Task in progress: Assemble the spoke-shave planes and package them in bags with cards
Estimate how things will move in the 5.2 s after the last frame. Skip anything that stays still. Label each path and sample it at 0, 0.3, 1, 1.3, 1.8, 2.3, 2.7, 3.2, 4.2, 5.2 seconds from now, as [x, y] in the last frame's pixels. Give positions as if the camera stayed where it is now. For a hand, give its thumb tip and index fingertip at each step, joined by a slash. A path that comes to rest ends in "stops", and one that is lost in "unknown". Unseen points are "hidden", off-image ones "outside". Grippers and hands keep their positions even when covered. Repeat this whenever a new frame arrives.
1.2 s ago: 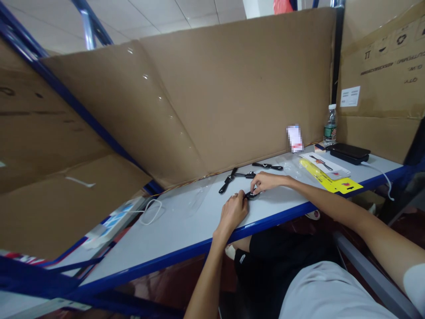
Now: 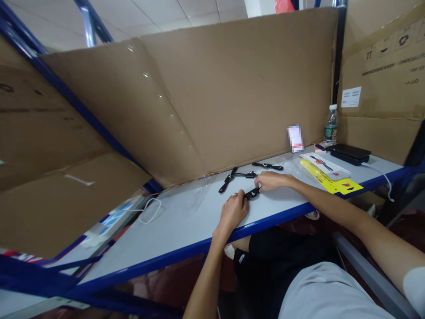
right hand: [261, 192]/[257, 190] [261, 192]/[258, 190] [260, 193]/[259, 192] [260, 193]/[259, 192] [261, 192]/[260, 192] [261, 192]/[260, 192] [260, 193]/[260, 193] [257, 192]/[251, 190] [254, 196]/[251, 194] [253, 194]/[254, 192]

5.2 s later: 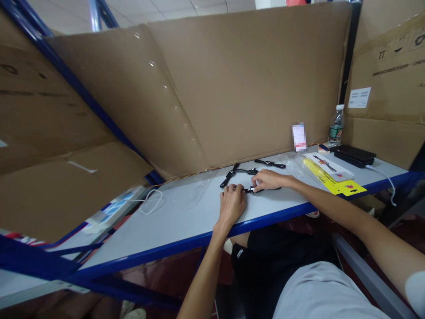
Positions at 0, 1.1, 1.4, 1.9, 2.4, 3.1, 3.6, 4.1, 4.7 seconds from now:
left hand: [243, 192]/[243, 190] [234, 191]/[240, 187] [235, 192]/[241, 187] [236, 191]/[242, 187] [236, 191]/[241, 188] [234, 191]/[241, 188] [235, 191]/[241, 188] [234, 187]/[238, 186] [257, 188]/[254, 190]
right hand: [254, 191]/[255, 189] [259, 181]/[257, 182] [259, 181]/[257, 183] [258, 183]/[257, 184] [257, 187]/[261, 186] [254, 177]/[261, 180] [247, 162]/[254, 167] [246, 276]/[259, 266] [243, 263]/[249, 262]

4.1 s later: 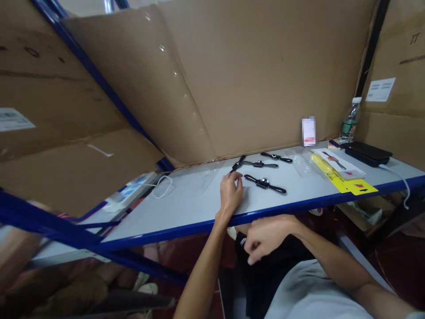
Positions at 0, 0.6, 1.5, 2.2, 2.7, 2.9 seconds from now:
black spokeshave plane: [263, 183] [262, 182] [247, 187] stops
left hand: [239, 179]/[244, 178] [262, 181]/[259, 183] [236, 173]/[238, 170] [244, 185]/[241, 179] [250, 185]/[245, 181] [243, 181]/[237, 174]
right hand: [247, 265]/[261, 257] [245, 251]/[250, 251] [245, 252]/[246, 254] [246, 250]/[245, 255] [255, 271]/[257, 267] [254, 285]/[260, 277]

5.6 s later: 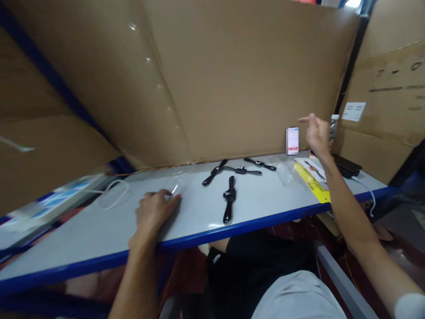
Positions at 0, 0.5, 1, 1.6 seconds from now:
left hand: [180, 192]/[171, 195] [173, 197]/[170, 196] [169, 199]/[170, 197] [176, 196]/[171, 196]

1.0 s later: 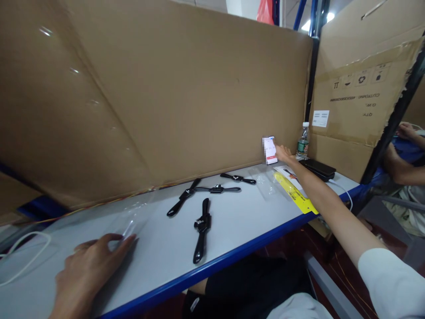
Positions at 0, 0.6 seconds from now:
left hand: [119, 244]/[121, 239] [128, 238]/[123, 238]
right hand: [276, 153]/[274, 143] [277, 153]/[276, 151]

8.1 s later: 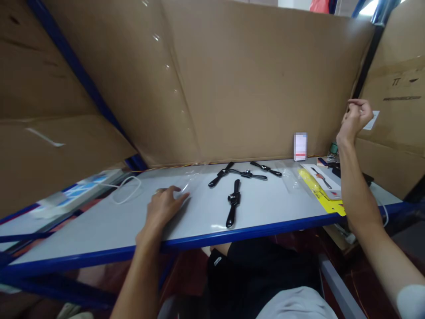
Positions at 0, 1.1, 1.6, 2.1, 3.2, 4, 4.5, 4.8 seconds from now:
clear plastic bag: [186, 185] hidden [184, 175] hidden [170, 185] [183, 187] [178, 187] [177, 191]
right hand: [359, 97]/[348, 92] [349, 220]/[339, 220] [297, 255]/[293, 259] [297, 251]/[293, 255] [300, 250]/[293, 254] [299, 254]/[292, 260] [298, 261]/[290, 268] [298, 262]/[290, 267]

